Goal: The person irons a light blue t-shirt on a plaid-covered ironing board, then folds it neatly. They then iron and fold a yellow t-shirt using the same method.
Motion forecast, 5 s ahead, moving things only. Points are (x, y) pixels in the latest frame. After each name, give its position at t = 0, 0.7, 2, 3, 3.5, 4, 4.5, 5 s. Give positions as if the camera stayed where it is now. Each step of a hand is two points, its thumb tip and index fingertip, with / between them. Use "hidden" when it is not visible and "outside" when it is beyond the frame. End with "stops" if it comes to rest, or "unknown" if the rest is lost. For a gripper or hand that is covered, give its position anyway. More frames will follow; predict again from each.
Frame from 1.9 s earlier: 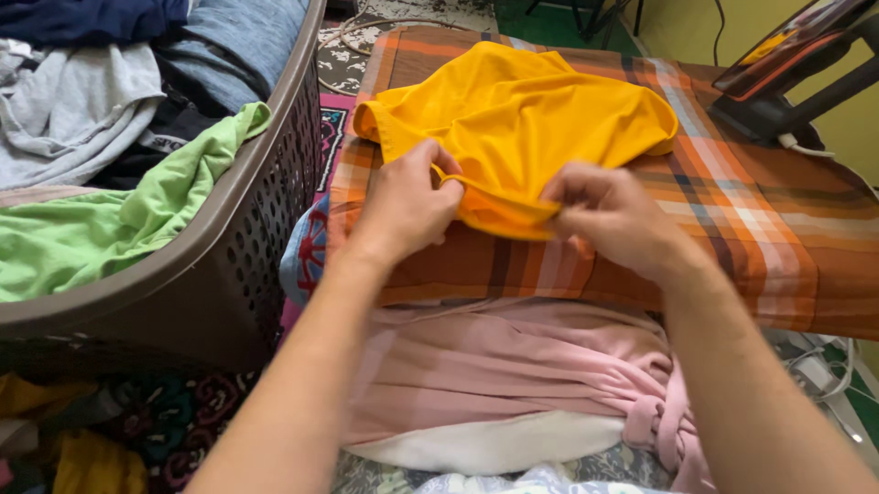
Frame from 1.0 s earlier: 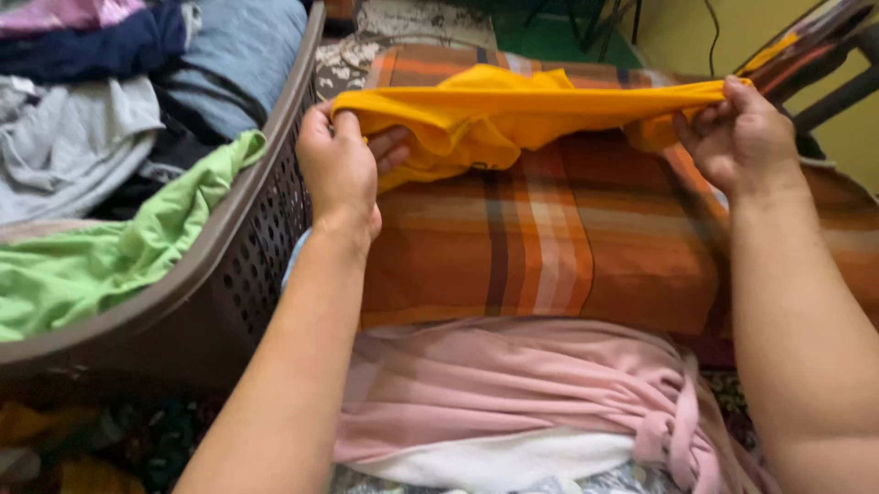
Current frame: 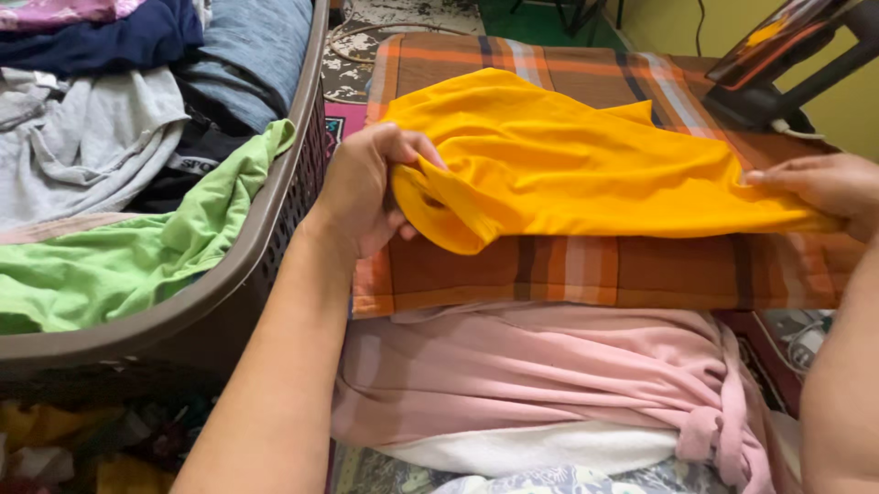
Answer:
yellow t-shirt: (563, 165) (525, 165) (518, 164) (520, 110) (555, 101) (545, 109) (544, 101) (568, 124)
left hand: (396, 140)/(423, 163) (374, 56)/(390, 72) (368, 64)/(369, 52) (470, 153)/(408, 140) (455, 130)/(465, 112) (373, 99)/(393, 77) (391, 105)/(414, 82) (438, 91)/(451, 130)
right hand: (752, 177)/(756, 190) (621, 108)/(640, 102) (639, 87)/(646, 109) (688, 109)/(701, 111) (798, 32)/(801, 43) (695, 85)/(691, 91) (725, 153)/(715, 130) (777, 52)/(757, 53)

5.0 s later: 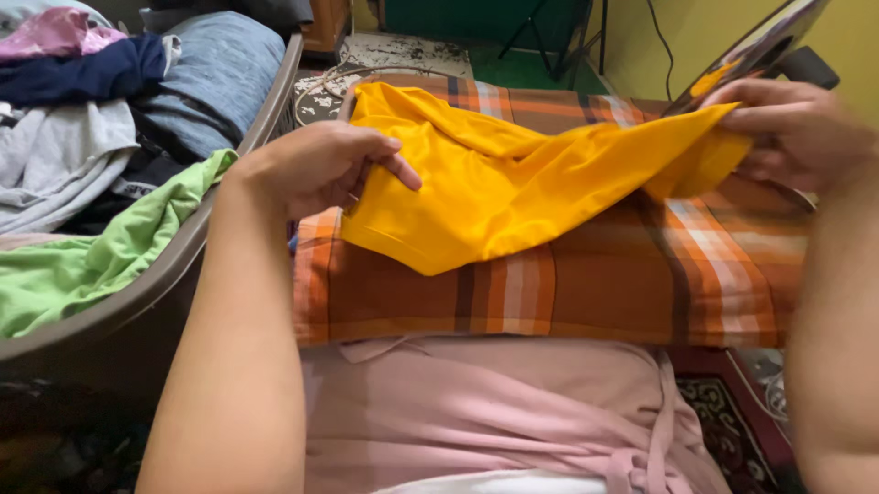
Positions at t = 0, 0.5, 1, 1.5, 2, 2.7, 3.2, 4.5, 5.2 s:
yellow t-shirt: (522, 178) (439, 6) (503, 140) (520, 177) (516, 178) (525, 183) (531, 176) (531, 173) (504, 195)
left hand: (391, 147)/(404, 183) (393, 54)/(399, 70) (403, 165)/(373, 150) (402, 240)/(366, 228) (333, 161)/(305, 149) (366, 190)/(346, 184) (351, 163)/(318, 142) (342, 96)/(317, 98) (382, 108)/(367, 93)
right hand: (721, 117)/(703, 117) (710, 34)/(702, 26) (693, 192)/(687, 183) (755, 244)/(731, 242) (575, 168)/(575, 148) (422, 311)/(394, 247) (431, 188)/(409, 210) (427, 176)/(421, 149) (583, 122)/(579, 116)

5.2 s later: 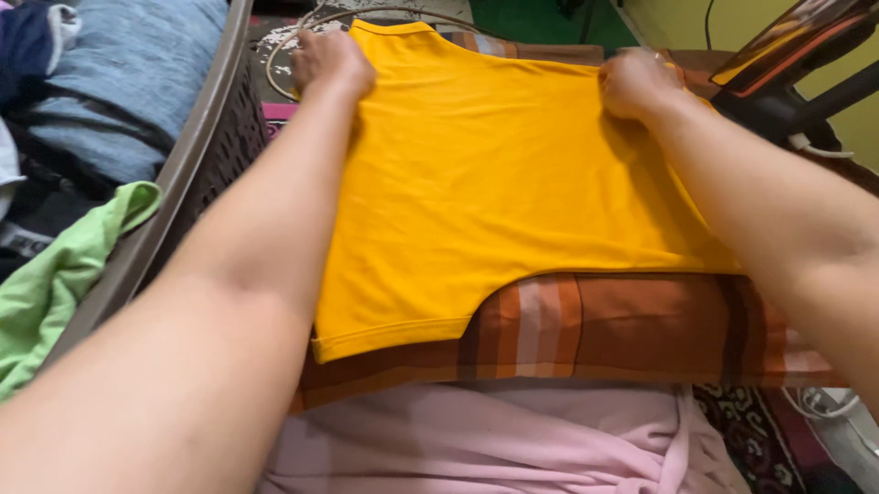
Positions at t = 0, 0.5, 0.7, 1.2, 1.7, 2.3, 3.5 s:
yellow t-shirt: (508, 178) (500, 176) (506, 179) (520, 170) (532, 172) (528, 182) (524, 134)
left hand: (353, 74)/(333, 53) (341, 39)/(336, 50) (360, 20)/(354, 33) (410, 150)/(369, 108) (461, 242)/(429, 176) (386, 383)/(390, 270) (314, 149)/(299, 131)
right hand: (608, 84)/(602, 74) (620, 69)/(625, 39) (615, 68)/(643, 32) (639, 152)/(660, 118) (621, 208)/(634, 159) (748, 264)/(718, 224) (736, 152)/(752, 134)

